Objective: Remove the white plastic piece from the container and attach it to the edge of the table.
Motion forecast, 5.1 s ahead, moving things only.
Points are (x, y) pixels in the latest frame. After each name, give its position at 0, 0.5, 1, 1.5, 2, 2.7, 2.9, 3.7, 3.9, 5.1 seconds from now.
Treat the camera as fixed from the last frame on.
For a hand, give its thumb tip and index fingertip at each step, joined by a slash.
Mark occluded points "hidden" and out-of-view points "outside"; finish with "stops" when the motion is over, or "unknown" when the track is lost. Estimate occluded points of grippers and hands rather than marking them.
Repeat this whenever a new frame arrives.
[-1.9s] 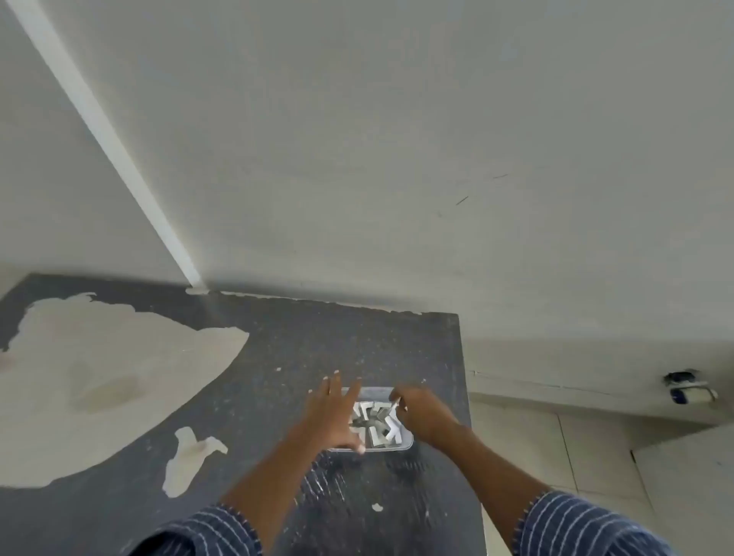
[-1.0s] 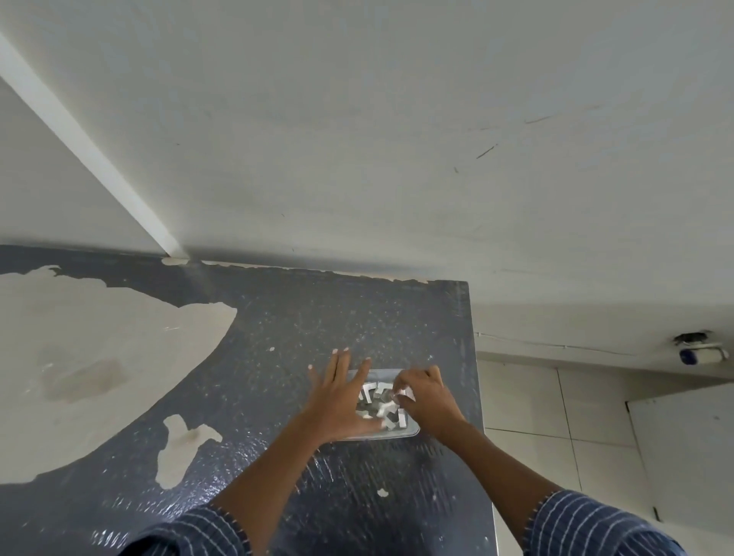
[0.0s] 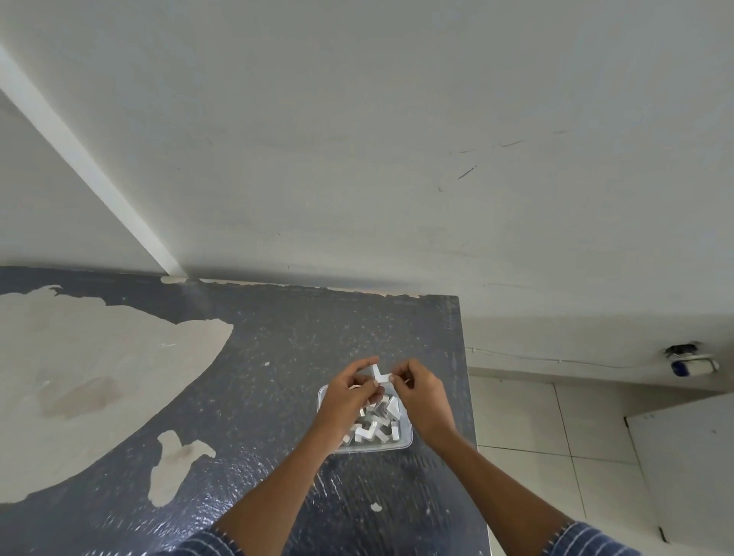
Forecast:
clear plastic corner guard: (378, 375) (375, 381) (372, 383) (372, 387) (372, 386) (380, 387) (379, 388) (331, 374) (335, 366) (476, 355)
white L-shaped backing paper: (380, 374) (375, 378) (372, 381) (377, 381) (385, 371) (392, 370) (390, 371) (364, 360) (359, 347) (359, 347)
left hand: (377, 386)/(378, 363) (377, 389)/(377, 361) (374, 393)/(373, 363) (379, 396)/(380, 378) (383, 395)/(386, 375) (380, 386)/(383, 379) (375, 388)/(378, 380) (332, 375)/(334, 373) (334, 367)/(336, 363) (469, 360)/(467, 355)
right hand: (396, 376)/(394, 378) (389, 384)/(389, 386) (387, 391)/(380, 387) (382, 389)/(384, 394) (395, 366)/(392, 371) (405, 374)/(399, 374) (405, 373)/(398, 373) (376, 360)/(369, 360) (391, 363)/(381, 359) (489, 357)/(486, 354)

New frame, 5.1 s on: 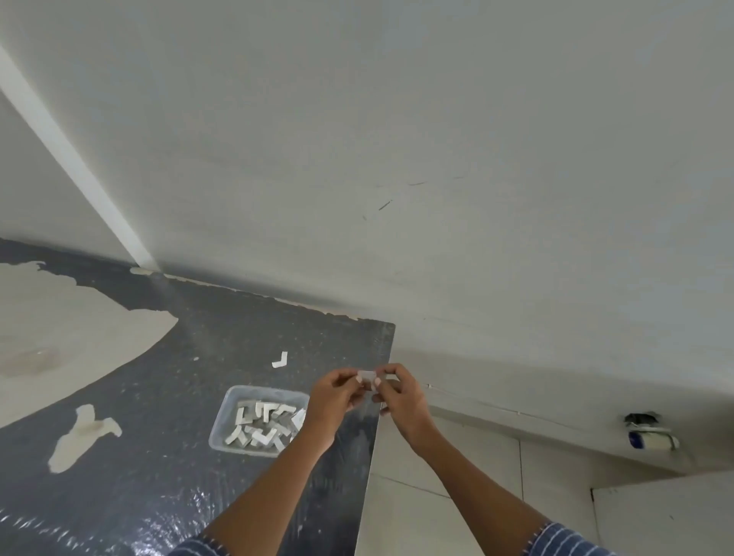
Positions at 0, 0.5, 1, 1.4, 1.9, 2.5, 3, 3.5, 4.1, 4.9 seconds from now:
clear plastic corner guard: (368, 377) (385, 341) (391, 322) stops
left hand: (360, 381)/(361, 376) (375, 341)/(376, 337) (377, 326)/(381, 320) (387, 314)/(391, 315) (387, 316)/(389, 319) (385, 316)/(391, 319) (386, 317)/(394, 320) (385, 320)/(389, 321) (368, 317)/(374, 312) (271, 362)/(281, 359)
right hand: (379, 381)/(377, 377) (393, 343)/(392, 340) (400, 323)/(399, 321) (398, 327)/(396, 326) (397, 328)/(393, 324) (397, 334)/(395, 326) (394, 334)/(391, 329) (395, 329)/(393, 330) (398, 330)/(398, 320) (320, 386)/(313, 378)

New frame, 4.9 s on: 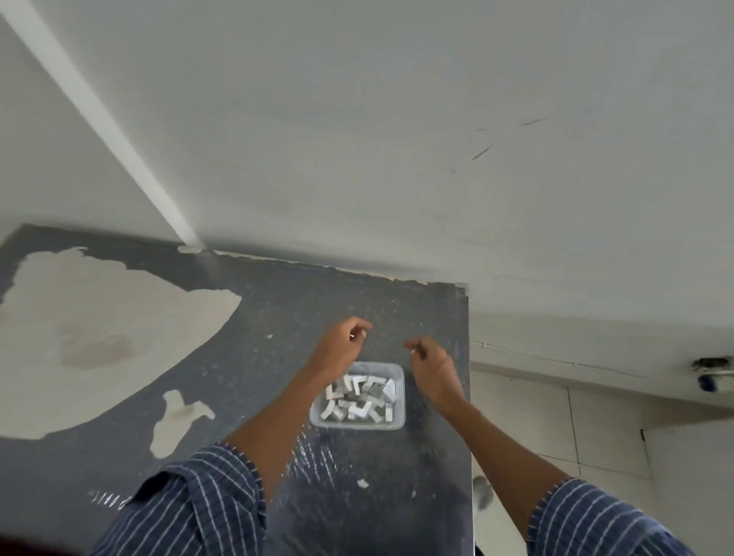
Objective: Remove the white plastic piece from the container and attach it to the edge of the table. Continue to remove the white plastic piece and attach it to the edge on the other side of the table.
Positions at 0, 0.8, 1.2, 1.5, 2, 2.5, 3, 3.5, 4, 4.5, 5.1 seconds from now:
clear plastic corner guard: hidden hidden hidden hidden (356, 375) (368, 357) (365, 358) (363, 361) (356, 358) (353, 352) (346, 353)
white L-shaped backing paper: hidden hidden hidden hidden (358, 371) (370, 354) (367, 355) (366, 358) (359, 356) (364, 352) (383, 349)
left hand: (363, 333)/(371, 330) (333, 403)/(346, 399) (327, 404)/(338, 404) (324, 401)/(335, 402) (351, 384)/(356, 381) (360, 355)/(368, 369) (357, 353)/(369, 361) (360, 351)/(367, 359) (355, 347)/(362, 348) (346, 347)/(355, 345) (346, 356)/(349, 351)
right hand: (418, 355)/(407, 347) (389, 396)/(380, 393) (371, 411)/(359, 395) (369, 405)/(364, 398) (358, 381)/(362, 380) (374, 356)/(374, 349) (373, 351)/(374, 355) (373, 353)/(375, 357) (364, 357)/(366, 360) (371, 351)/(374, 354) (393, 347)/(395, 351)

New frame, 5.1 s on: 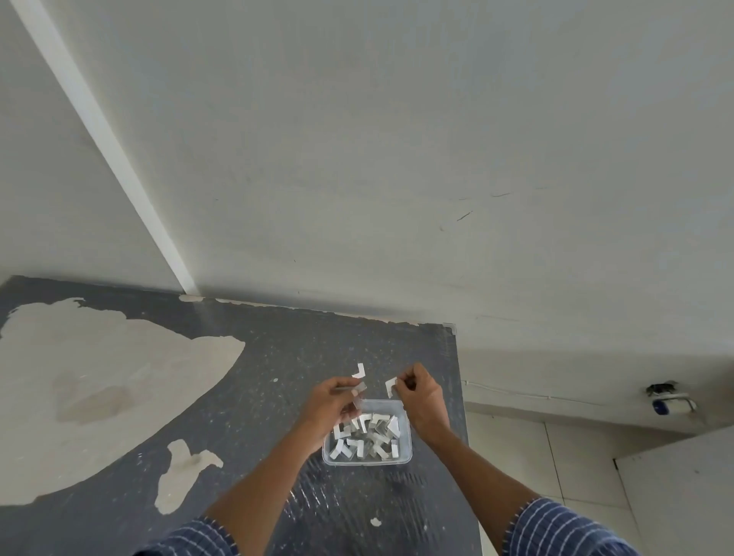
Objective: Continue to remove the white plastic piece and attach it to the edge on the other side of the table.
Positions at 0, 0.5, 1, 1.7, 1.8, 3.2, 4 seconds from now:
clear plastic corner guard: (358, 391) (335, 397) (338, 389) (335, 402) (335, 409) outside outside
white L-shaped backing paper: (390, 385) (360, 381) stops
left hand: (358, 393)/(360, 388) (335, 399)/(338, 393) (338, 390)/(341, 385) (325, 399)/(331, 397) (326, 406)/(331, 404) outside outside
right hand: (400, 383)/(402, 386) (370, 375)/(367, 377) (379, 382)/(377, 377) (349, 398)/(342, 393) (347, 405)/(342, 400) outside outside

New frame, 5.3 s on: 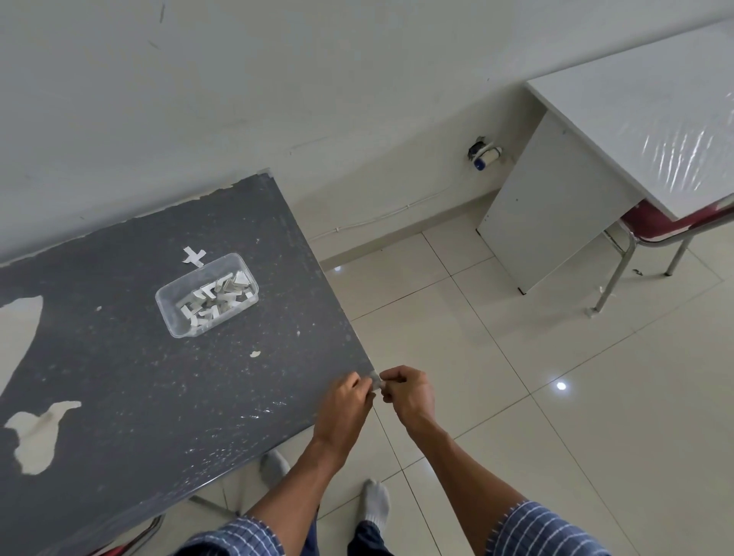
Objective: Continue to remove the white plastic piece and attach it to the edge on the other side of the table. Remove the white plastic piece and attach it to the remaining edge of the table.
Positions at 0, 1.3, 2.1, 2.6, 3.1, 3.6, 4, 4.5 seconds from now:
clear plastic corner guard: hidden hidden hidden hidden hidden (150, 282) (78, 299) outside
white L-shaped backing paper: hidden hidden hidden hidden hidden (149, 279) (77, 296) outside
left hand: (373, 393)/(372, 390) (348, 390)/(350, 394) (149, 320)/(157, 314) (154, 315)/(159, 299) (153, 308)/(155, 294) (145, 282)/(150, 279) (72, 305)/(67, 293) outside
right hand: (388, 390)/(380, 383) (398, 376)/(387, 368) (230, 295)/(222, 295) (206, 293)/(202, 296) (201, 294)/(198, 290) (164, 285)/(160, 284) (102, 300)/(98, 295) outside

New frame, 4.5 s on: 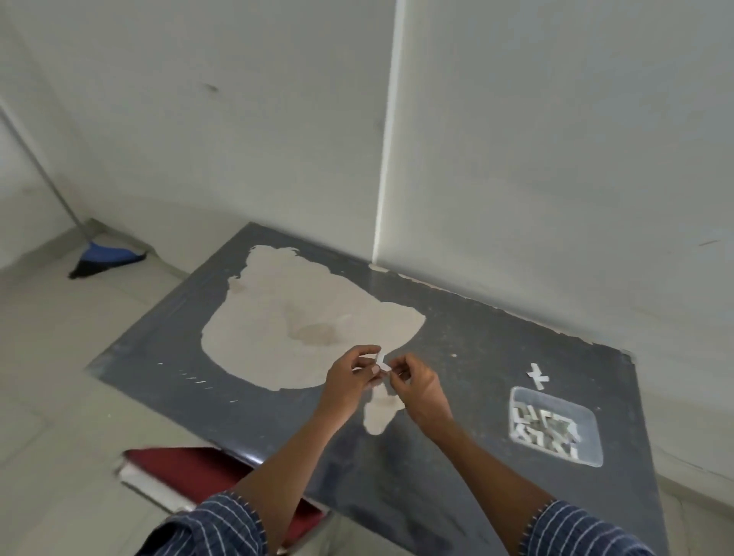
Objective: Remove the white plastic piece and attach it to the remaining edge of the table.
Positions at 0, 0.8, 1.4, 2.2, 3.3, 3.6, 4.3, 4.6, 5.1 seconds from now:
clear plastic corner guard: (380, 365) (198, 384) (173, 356) (170, 305) (162, 293) (156, 283) (148, 300) (148, 305) (119, 314)
white L-shaped backing paper: (382, 363) (200, 384) (176, 353) (173, 304) (167, 288) (171, 276) (193, 317) (187, 319) (187, 319)
left hand: (376, 368)/(379, 354) (190, 379)/(200, 363) (170, 355)/(175, 350) (165, 305)/(172, 304) (161, 290)/(164, 293) (153, 278)/(155, 280) (145, 295)/(146, 297) (146, 300)/(149, 302) (119, 307)/(121, 309)
right hand: (392, 375)/(390, 372) (205, 380)/(205, 384) (182, 355)/(179, 349) (176, 308)/(174, 305) (169, 283)/(169, 287) (177, 273)/(178, 277) (197, 314)/(193, 316) (219, 320)/(222, 321) (129, 307)/(123, 307)

